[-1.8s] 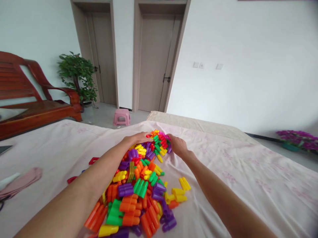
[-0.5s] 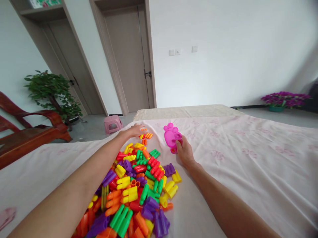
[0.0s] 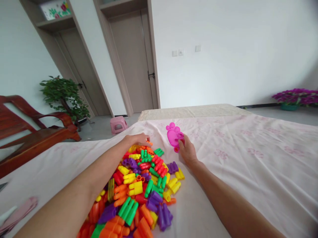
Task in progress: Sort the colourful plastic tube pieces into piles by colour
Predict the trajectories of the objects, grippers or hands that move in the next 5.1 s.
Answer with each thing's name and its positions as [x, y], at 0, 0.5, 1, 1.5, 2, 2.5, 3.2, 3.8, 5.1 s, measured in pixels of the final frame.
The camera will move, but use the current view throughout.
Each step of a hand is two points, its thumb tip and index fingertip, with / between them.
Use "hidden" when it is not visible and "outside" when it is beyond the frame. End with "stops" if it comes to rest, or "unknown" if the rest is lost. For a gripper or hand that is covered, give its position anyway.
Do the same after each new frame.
pink flower-shaped plastic plate: [174, 136] [159, 144] [138, 154] [111, 152] [131, 145] [167, 177] [107, 172] [158, 153] [152, 164]
heap of colourful plastic tube pieces: [138, 187] [129, 194] [118, 201] [113, 204] [101, 208] [110, 200] [92, 217] [104, 209] [94, 213]
left hand: [149, 147]/[148, 143] [112, 160]/[115, 156] [87, 184]/[93, 175] [77, 188]/[78, 170] outside/[120, 232] outside/[128, 209] [82, 203]/[80, 199] [103, 163]/[102, 165] [127, 182]/[122, 193]

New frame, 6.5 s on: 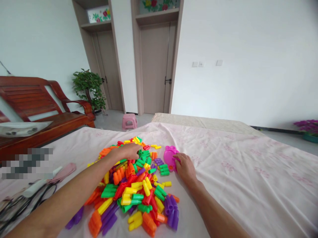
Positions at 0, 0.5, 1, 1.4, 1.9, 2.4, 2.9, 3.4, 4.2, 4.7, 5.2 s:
pink flower-shaped plastic plate: [170, 157] [170, 157] [171, 157] [173, 158] [173, 158] [176, 157] [179, 156] [178, 155] [181, 152] [180, 152] [173, 150]
heap of colourful plastic tube pieces: [132, 185] [128, 183] [129, 184] [130, 185] [130, 183] [135, 186] [134, 187] [142, 184] [149, 186] [151, 178] [150, 179]
left hand: [135, 157]/[139, 156] [132, 140]/[130, 137] unknown
right hand: [177, 160]/[173, 157] [174, 159]/[177, 152] [178, 161]/[178, 151] [180, 160]/[182, 149] [180, 160]/[181, 150] [181, 159]/[183, 149] [182, 158]/[186, 148] [182, 159]/[185, 148] [182, 158]/[186, 147] [180, 159]/[184, 149] [175, 159]/[176, 146]

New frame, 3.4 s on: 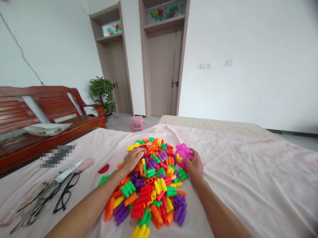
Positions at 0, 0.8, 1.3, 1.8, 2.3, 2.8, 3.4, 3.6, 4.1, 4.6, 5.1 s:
pink flower-shaped plastic plate: [183, 155] [186, 152] [184, 152] [178, 149] [159, 148] [201, 187] [154, 160] [153, 148] [159, 146] [165, 143] [162, 126]
heap of colourful plastic tube pieces: [149, 180] [155, 181] [157, 174] [157, 175] [149, 179] [145, 170] [135, 168] [134, 171] [138, 172] stops
left hand: [142, 153]/[145, 150] [132, 221]/[134, 184] [154, 190]/[161, 170] [153, 163]/[156, 151] [129, 162]/[131, 152] outside/[195, 223] [139, 172]/[144, 164] [129, 159]/[134, 152] unknown
right hand: [187, 159]/[191, 149] [187, 158]/[191, 148] [185, 159]/[189, 149] [179, 158]/[181, 146] [165, 154]/[164, 139] [207, 191]/[210, 177] [159, 167]/[157, 151] [162, 154]/[159, 140] unknown

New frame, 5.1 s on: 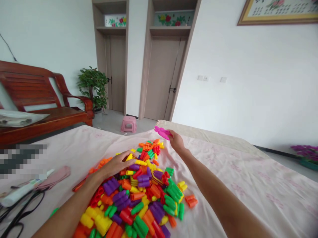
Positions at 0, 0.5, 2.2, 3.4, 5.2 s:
pink flower-shaped plastic plate: [163, 133] [147, 145] [157, 150] [146, 140] [187, 182]
heap of colourful plastic tube pieces: [134, 195] [133, 196] [141, 195] [138, 192] [149, 201]
left hand: [136, 158]/[137, 158] [136, 160]/[134, 161] [136, 188]/[143, 167] [108, 165]/[107, 157] [152, 184]/[145, 166]
right hand: [169, 136]/[166, 132] [155, 145]/[150, 143] [166, 157]/[161, 155] [151, 140]/[148, 138] [190, 184]/[189, 189]

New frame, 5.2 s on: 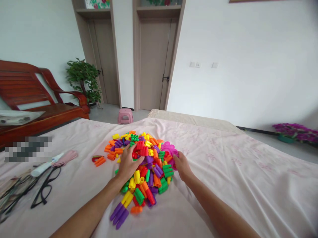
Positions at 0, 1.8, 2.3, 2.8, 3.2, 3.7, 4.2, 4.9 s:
pink flower-shaped plastic plate: [170, 153] [159, 135] [181, 165] [164, 145] [152, 132] [170, 184] [158, 151] [180, 149]
heap of colourful plastic tube pieces: [141, 167] [142, 167] [143, 164] [143, 161] [144, 160] [139, 156] [138, 150] [138, 152]
left hand: [142, 155]/[137, 144] [132, 144]/[132, 137] [130, 202]/[136, 175] [140, 160]/[143, 148] [131, 144]/[137, 133] [153, 220]/[157, 208] [142, 156]/[145, 156] [167, 211]/[168, 199]
right hand: [172, 154]/[171, 158] [165, 136]/[164, 136] [185, 165]/[185, 168] unknown

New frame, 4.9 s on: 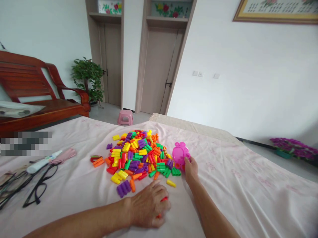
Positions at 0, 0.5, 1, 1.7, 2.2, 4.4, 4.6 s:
pink flower-shaped plastic plate: [180, 155] [169, 138] [153, 131] [166, 143] [170, 150] [180, 149] [179, 150]
heap of colourful plastic tube pieces: [138, 156] [142, 156] [141, 161] [144, 165] [140, 164] [148, 171] [147, 172]
left hand: [165, 221]/[167, 208] [134, 144]/[136, 141] [141, 129]/[139, 128] [149, 135]/[151, 132] [124, 139]/[127, 137] [136, 141]/[139, 141] [133, 145]/[137, 144]
right hand: [183, 155]/[183, 158] [174, 140]/[173, 138] [159, 133]/[156, 130] [172, 145]/[169, 142] [176, 158]/[174, 152] [186, 156]/[183, 150] [183, 157]/[181, 150]

